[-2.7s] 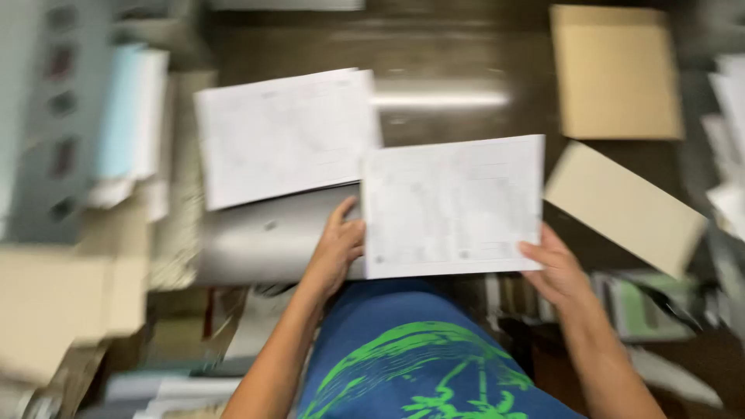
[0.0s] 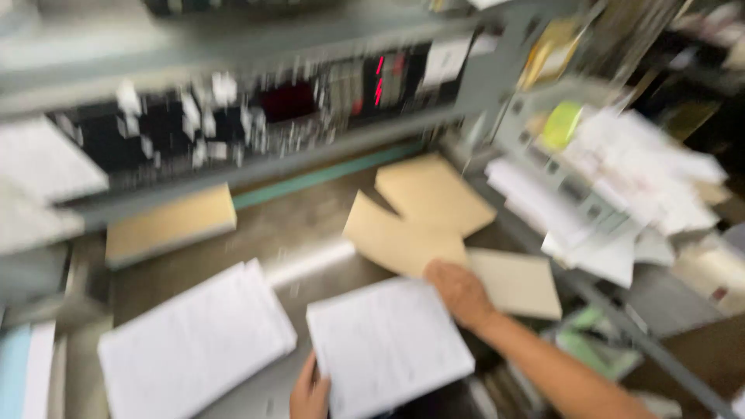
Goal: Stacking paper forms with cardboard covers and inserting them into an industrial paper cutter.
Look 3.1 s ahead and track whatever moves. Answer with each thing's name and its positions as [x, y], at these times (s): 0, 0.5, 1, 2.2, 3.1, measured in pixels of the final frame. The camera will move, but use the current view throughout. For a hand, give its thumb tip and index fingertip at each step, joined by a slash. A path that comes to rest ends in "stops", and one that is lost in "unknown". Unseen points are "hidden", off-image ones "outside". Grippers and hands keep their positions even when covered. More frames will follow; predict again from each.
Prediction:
stack of printed paper forms: hidden [372, 322] [372, 316] [377, 320] [378, 308]
brown cardboard cover sheet: [404, 242] [382, 298] [371, 311] [379, 323] [379, 324]
right hand: [434, 280]/[428, 271] [430, 334]/[422, 326] [434, 339]/[433, 317] [429, 317]/[430, 315] [438, 311]/[441, 287]

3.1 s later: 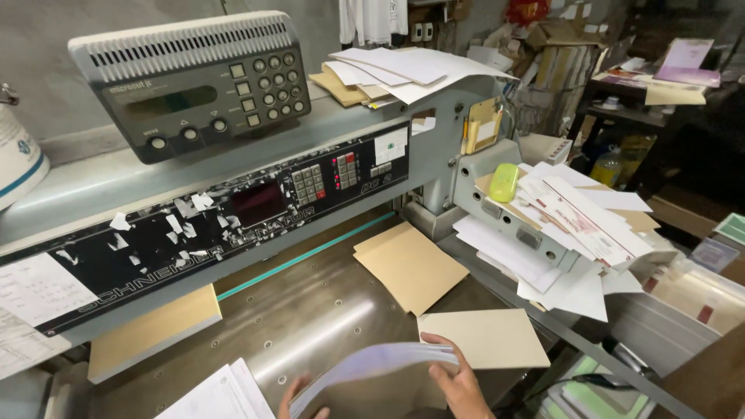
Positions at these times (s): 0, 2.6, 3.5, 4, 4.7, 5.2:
stack of printed paper forms: [375, 375] [359, 400] [340, 328] [346, 349] stops
brown cardboard cover sheet: [378, 393] [362, 403] [345, 352] [347, 361] [350, 362] [354, 359]
right hand: [430, 365]/[429, 339] [397, 392]/[390, 377] [386, 321]/[379, 307] [391, 325]/[383, 309] [388, 330]/[385, 321] [390, 330]/[389, 314]

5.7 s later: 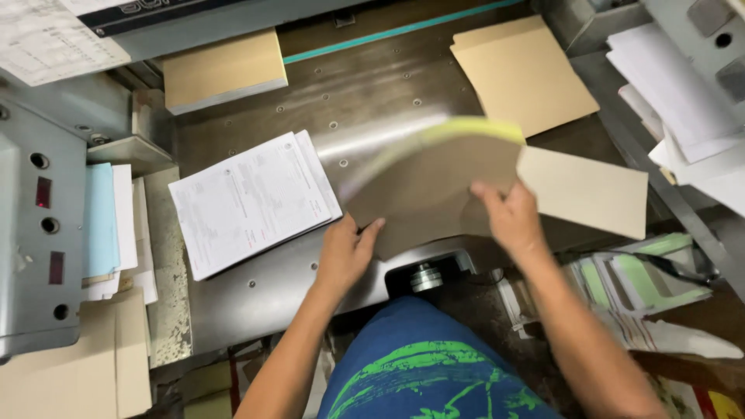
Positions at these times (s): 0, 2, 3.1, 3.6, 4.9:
stack of printed paper forms: [433, 186] [440, 246] [440, 230] [432, 231] [462, 230]
brown cardboard cover sheet: [433, 194] [439, 250] [441, 240] [435, 238] [460, 229]
right hand: [472, 184]/[477, 171] [492, 244]/[488, 232] [505, 227]/[513, 216] [513, 234]/[553, 205] [509, 239]/[509, 225]

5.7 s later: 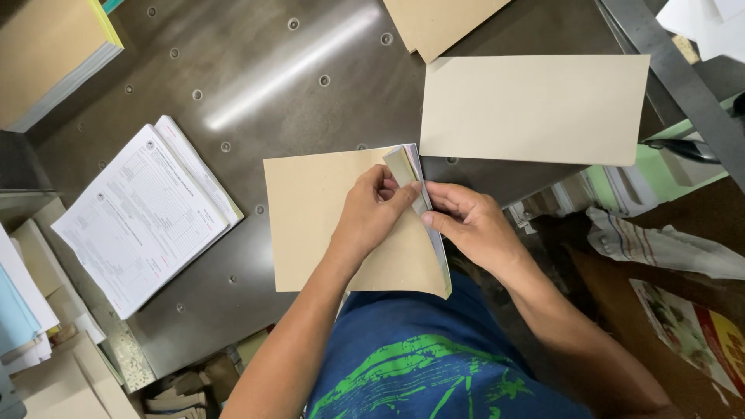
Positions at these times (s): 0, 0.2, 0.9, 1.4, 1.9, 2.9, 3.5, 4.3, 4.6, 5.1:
stack of printed paper forms: [355, 223] [354, 225] [357, 231] [354, 231] [352, 233] [378, 225] [359, 250] [332, 262] [294, 245] [259, 232]
brown cardboard cover sheet: [349, 223] [348, 225] [349, 232] [345, 232] [344, 235] [378, 225] [359, 250] [332, 262] [294, 245] [266, 243]
left hand: [416, 187]/[404, 188] [410, 190]/[404, 186] [408, 196]/[398, 193] [406, 198]/[400, 194] [409, 200]/[398, 197] [343, 313]/[342, 312] [328, 297]/[330, 279] [281, 257]/[287, 244] [232, 257]/[235, 232] [210, 264]/[192, 239]
right hand: [425, 217]/[419, 185] [428, 213]/[423, 182] [433, 167]/[429, 143] [431, 178]/[426, 163] [436, 157]/[431, 140] [456, 273]/[456, 253] [475, 280]/[449, 280] [353, 232]/[352, 212] [330, 211]/[330, 187] [304, 228]/[317, 187]

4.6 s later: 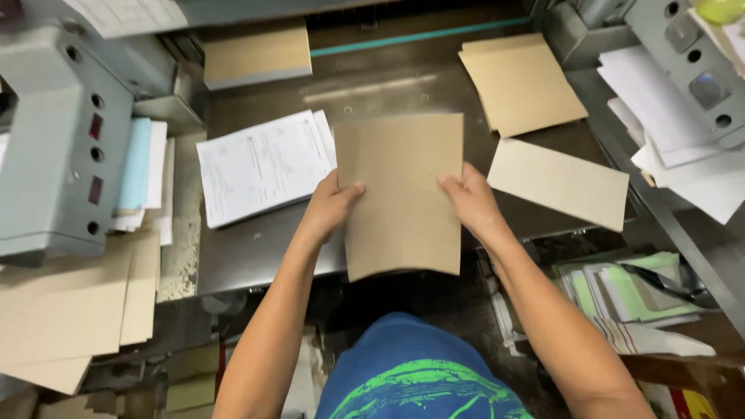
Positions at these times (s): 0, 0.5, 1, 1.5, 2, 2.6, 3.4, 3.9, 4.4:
stack of printed paper forms: [400, 196] [400, 165] [415, 208] [402, 261] [393, 269] [325, 124] [290, 66] [283, 59] [286, 66]
brown cardboard cover sheet: [400, 196] [385, 173] [393, 210] [383, 260] [370, 269] [282, 120] [264, 62] [258, 55] [262, 60]
left hand: [361, 185]/[361, 176] [354, 178]/[348, 160] [371, 204]/[365, 191] [330, 275]/[313, 270] [345, 306]/[342, 292] [210, 139]/[265, 117] [238, 93]/[260, 69] [243, 87]/[265, 69] [290, 51]/[304, 59]
right hand: [440, 175]/[438, 166] [439, 164]/[448, 149] [437, 228]/[446, 208] [430, 272]/[429, 265] [459, 276]/[452, 268] [393, 155]/[393, 146] [344, 91]/[341, 89] [322, 59]/[319, 52] [324, 113]/[334, 109]

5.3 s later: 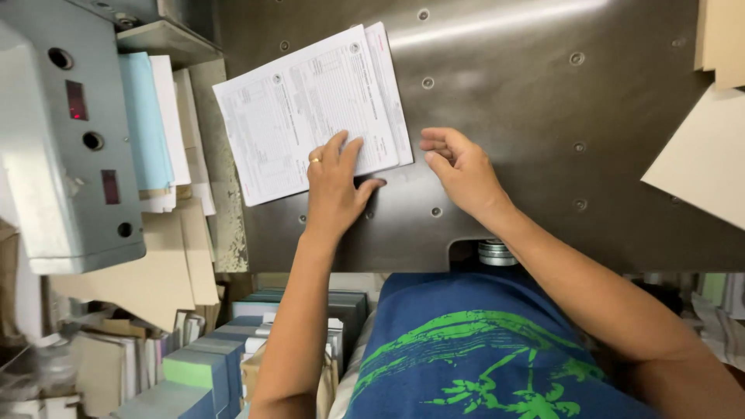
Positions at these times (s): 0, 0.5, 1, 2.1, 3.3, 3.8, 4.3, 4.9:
stack of white and yellow printed forms: [305, 114] [315, 116] [318, 125] [538, 252] [582, 225] [574, 219] [554, 236] [562, 239]
left hand: [378, 181]/[356, 138] [384, 177]/[363, 139] [379, 173]/[364, 145] [426, 250]/[419, 210] [634, 254]/[601, 223] [623, 246]/[607, 228] [596, 246]/[595, 227] [571, 233]/[579, 235]
right hand: [428, 156]/[426, 131] [405, 149]/[401, 134] [384, 133]/[389, 145] [586, 191]/[539, 224] [641, 270]/[631, 243] [604, 264]/[614, 238] [621, 273]/[616, 244] [634, 274]/[632, 245]

